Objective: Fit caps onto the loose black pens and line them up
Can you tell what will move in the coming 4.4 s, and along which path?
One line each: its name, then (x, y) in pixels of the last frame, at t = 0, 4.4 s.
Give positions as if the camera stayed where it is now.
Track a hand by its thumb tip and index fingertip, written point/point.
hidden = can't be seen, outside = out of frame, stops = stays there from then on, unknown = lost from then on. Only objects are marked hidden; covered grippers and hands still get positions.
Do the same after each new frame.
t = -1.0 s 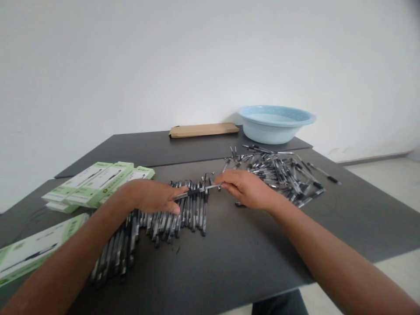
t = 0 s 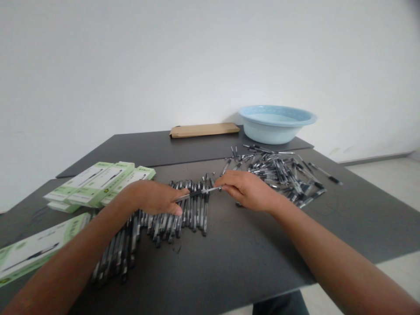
left hand: (182, 211)/(188, 191) (180, 214)/(186, 201)
right hand: (225, 188)/(214, 189) (209, 206)/(197, 196)

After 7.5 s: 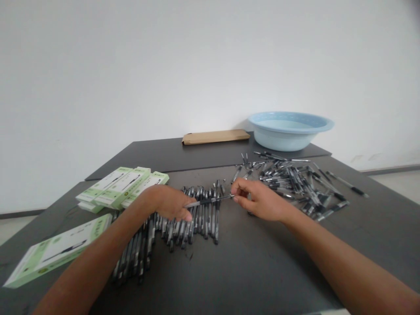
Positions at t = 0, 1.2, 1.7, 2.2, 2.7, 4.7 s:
left hand: (192, 220)/(193, 208) (192, 221)/(194, 212) (190, 214)/(192, 198) (191, 218)/(192, 205) (191, 219)/(192, 205) (192, 220)/(194, 214)
right hand: (238, 199)/(235, 197) (230, 204)/(226, 203) (249, 177)/(246, 178) (230, 193)/(232, 193) (234, 195)/(235, 194) (225, 199)/(226, 198)

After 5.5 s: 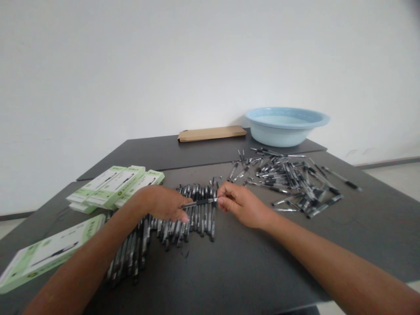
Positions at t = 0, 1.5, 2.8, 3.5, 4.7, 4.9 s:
right hand: (219, 201)/(221, 203) (218, 205)/(219, 208) (217, 208)/(220, 211) (220, 210)/(219, 206) stops

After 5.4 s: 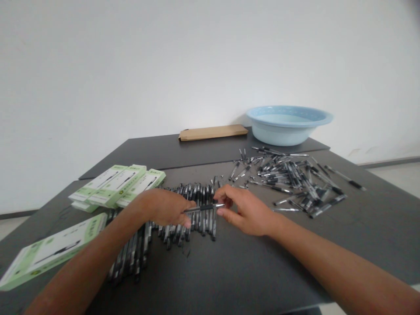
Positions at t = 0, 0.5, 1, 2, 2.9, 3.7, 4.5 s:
right hand: (220, 214)/(218, 204) (220, 211)/(220, 209) (221, 211)/(220, 209) (217, 215)/(217, 207) (218, 211)/(218, 211) (217, 214)/(223, 218) (231, 184)/(230, 182)

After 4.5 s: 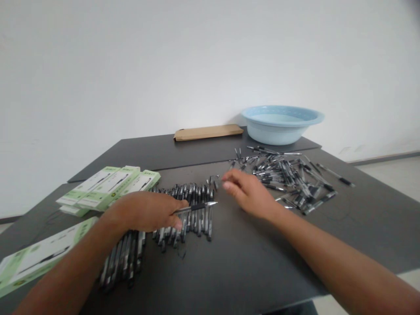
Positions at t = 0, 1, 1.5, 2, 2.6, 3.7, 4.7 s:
clear pen with black grip: (188, 208) (194, 213) (193, 213) (195, 213) (206, 194) (212, 195) (189, 197)
silver pen tip cone: (212, 203) (217, 210) (217, 210) hidden hidden hidden hidden
clear pen cap with black clip: hidden hidden (241, 171) (213, 213) (220, 190) (221, 187) hidden
left hand: (182, 223)/(187, 207) (186, 228)/(192, 211) (185, 228)/(192, 209) (188, 228)/(194, 215) (189, 223)/(189, 209) (181, 224)/(188, 200) (189, 214)/(193, 195)
right hand: (226, 184)/(225, 182) (239, 176)/(239, 175) (242, 170)/(242, 170) (205, 224)/(200, 213) (227, 191)/(221, 192) (225, 187)/(218, 187) (195, 200)/(191, 196)

